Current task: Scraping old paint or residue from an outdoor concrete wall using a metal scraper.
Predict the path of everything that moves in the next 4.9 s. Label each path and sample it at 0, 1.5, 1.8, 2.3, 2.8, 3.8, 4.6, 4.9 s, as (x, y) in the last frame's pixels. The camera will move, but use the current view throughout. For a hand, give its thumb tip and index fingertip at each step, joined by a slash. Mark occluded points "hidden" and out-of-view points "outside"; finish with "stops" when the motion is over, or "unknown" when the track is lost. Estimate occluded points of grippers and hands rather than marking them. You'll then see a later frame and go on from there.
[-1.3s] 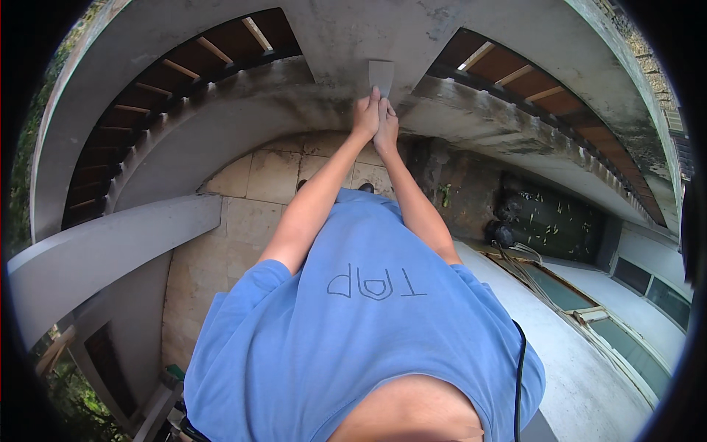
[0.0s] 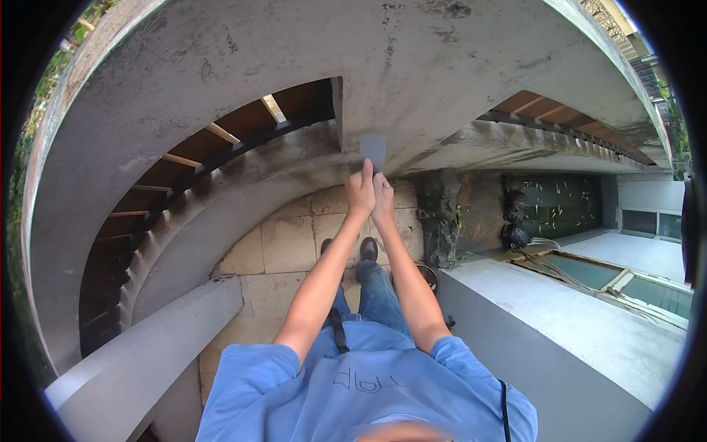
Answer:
metal scraper with dark handle: (373, 164) (377, 158) (378, 151) (379, 159) (382, 156) (357, 119) (377, 133) (339, 181)
left hand: (369, 162)/(377, 180) (370, 154)/(380, 175) (371, 151)/(384, 174) (369, 154)/(383, 175) (369, 146)/(377, 168) (348, 115)/(364, 142) (374, 126)/(378, 153) (337, 178)/(343, 185)
right hand: (376, 170)/(366, 177) (378, 164)/(370, 171) (378, 171)/(370, 173) (377, 168)/(368, 168) (378, 160)/(368, 166) (360, 132)/(352, 142) (381, 146)/(365, 156) (345, 185)/(324, 201)

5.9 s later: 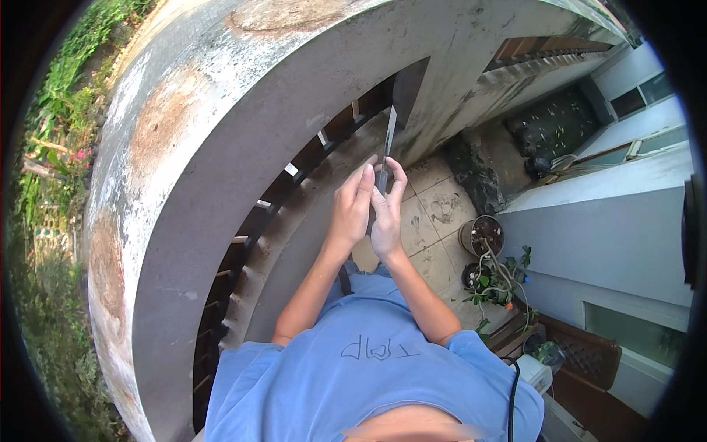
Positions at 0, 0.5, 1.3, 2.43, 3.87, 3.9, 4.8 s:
metal scraper with dark handle: (386, 158) (353, 157) (343, 152) (389, 131) (363, 116) (369, 123) (339, 122)
left hand: (371, 169)/(376, 164) (331, 212)/(323, 174) (248, 246)/(255, 184) (314, 199)/(308, 159) (256, 255)/(256, 228) unknown
right hand: (375, 187)/(392, 161) (343, 187)/(360, 146) (328, 152)/(351, 123) (381, 146)/(386, 120) (357, 137)/(375, 115) (359, 142)/(377, 120) (331, 126)/(349, 107)

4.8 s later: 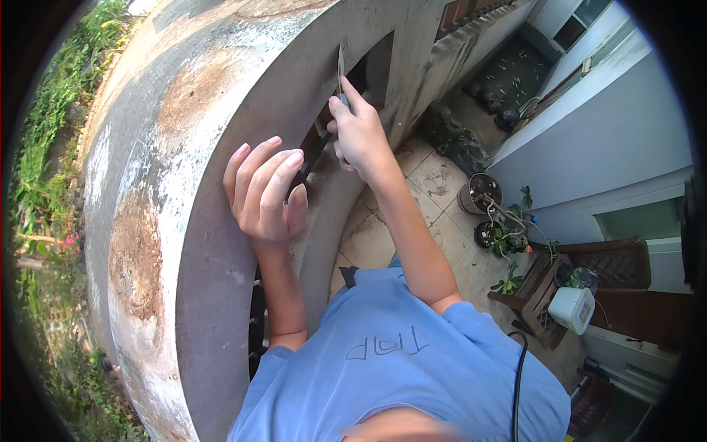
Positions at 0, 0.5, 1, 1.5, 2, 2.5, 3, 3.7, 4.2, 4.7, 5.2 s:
metal scraper with dark handle: (341, 94) (379, 53) (347, 92) (374, 54) (338, 104) (388, 43) (380, 52) (423, 62) (476, 3) outside outside
left hand: (303, 183)/(293, 152) (305, 185)/(299, 154) (305, 184)/(298, 151) (303, 178)/(296, 144) (295, 182)/(291, 148) (297, 180)/(290, 140) (378, 69)/(361, 62) (407, 64)/(406, 67) (421, 27)/(418, 35) (450, 25)/(451, 36) (439, 33)/(439, 40)
right hand: (338, 94)/(344, 83) (368, 64)/(380, 54) (349, 89)/(359, 74) (365, 67)/(373, 58) (341, 101)/(353, 85) (381, 52)/(388, 46) (379, 51)/(381, 44) (469, 56)/(462, 57) outside/(511, 10) outside outside

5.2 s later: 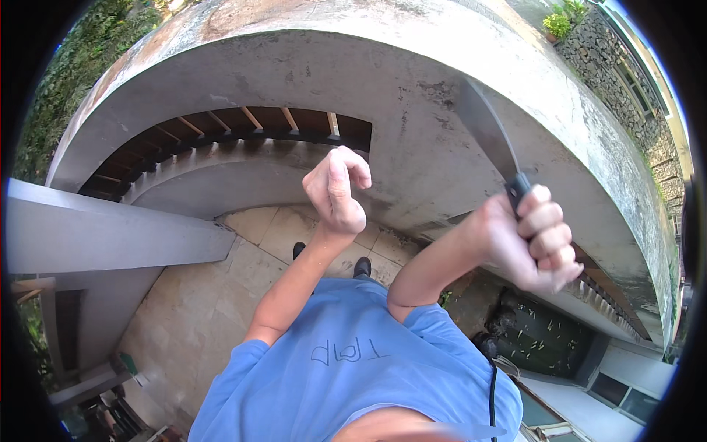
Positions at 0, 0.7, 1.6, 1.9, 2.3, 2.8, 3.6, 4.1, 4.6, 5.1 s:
metal scraper with dark handle: (511, 177) (509, 178) (429, 124) (390, 107) (407, 129) (344, 137) (316, 88) (256, 65) (244, 93) (403, 107)
left hand: (341, 162)/(367, 178) (488, 248)/(518, 193) (253, 140)/(250, 84) (244, 143)/(238, 89) (249, 146)/(241, 96) (236, 149)/(229, 103) (224, 153)/(218, 112) (199, 148)/(195, 112) (184, 157)/(186, 121) (223, 163)/(228, 121)
right hand: (576, 251)/(539, 242) (573, 323)/(545, 279) (510, 177)/(478, 187) (468, 189)/(447, 194) (449, 226)/(424, 207) (414, 213)/(402, 206) (371, 143)/(358, 152) (320, 119)/(317, 128) (285, 129)/(289, 146) (450, 163)/(428, 173)

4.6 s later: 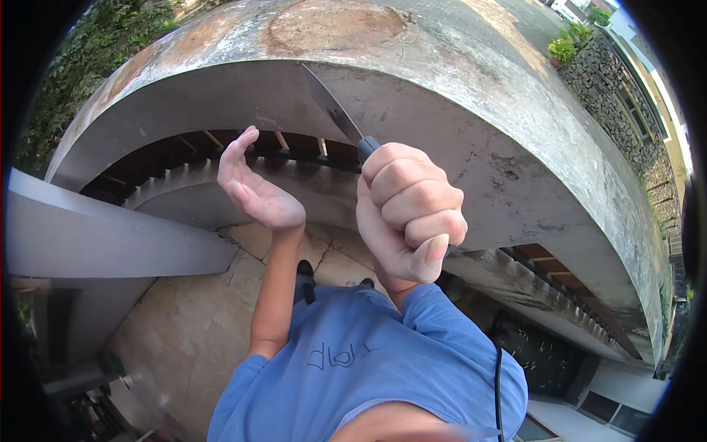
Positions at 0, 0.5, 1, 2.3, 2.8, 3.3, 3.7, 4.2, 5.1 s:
metal scraper with dark handle: (362, 143) (499, 190) (563, 264) (649, 252) (655, 237) (639, 205) (569, 305) (578, 302) (573, 290)
left hand: (238, 181)/(240, 137) (290, 199)/(296, 149) (416, 218)/(431, 183) (445, 233)/(464, 214) (432, 234)/(451, 214) (412, 238)/(432, 219) (513, 302)/(518, 295) (509, 291)/(514, 289) (505, 261)/(512, 256)
right hand: (427, 211)/(400, 211) (526, 246)/(499, 244) (580, 326)/(559, 318) (668, 270)/(651, 287) (686, 249)/(670, 268) (667, 199)/(654, 219) (609, 375)/(590, 344) (598, 340)/(580, 336) (594, 330)/(579, 326)

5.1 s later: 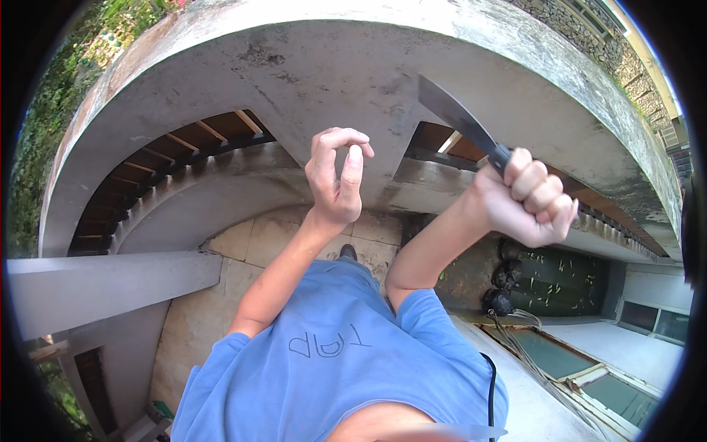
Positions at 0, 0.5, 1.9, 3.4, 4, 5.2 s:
metal scraper with dark handle: (494, 151) (447, 142) (448, 125) (394, 113) (337, 152) (342, 184)
left hand: (354, 152)/(361, 142) (336, 151)/(343, 140) (272, 155)/(287, 140) (183, 190)/(212, 180) (251, 195)/(279, 185) (309, 207)/(329, 203)
right hand: (561, 199)/(536, 202) (534, 197)/(511, 200) (515, 151)/(494, 164) (397, 94)/(412, 124) (360, 154)/(375, 171) (339, 199)/(354, 208)

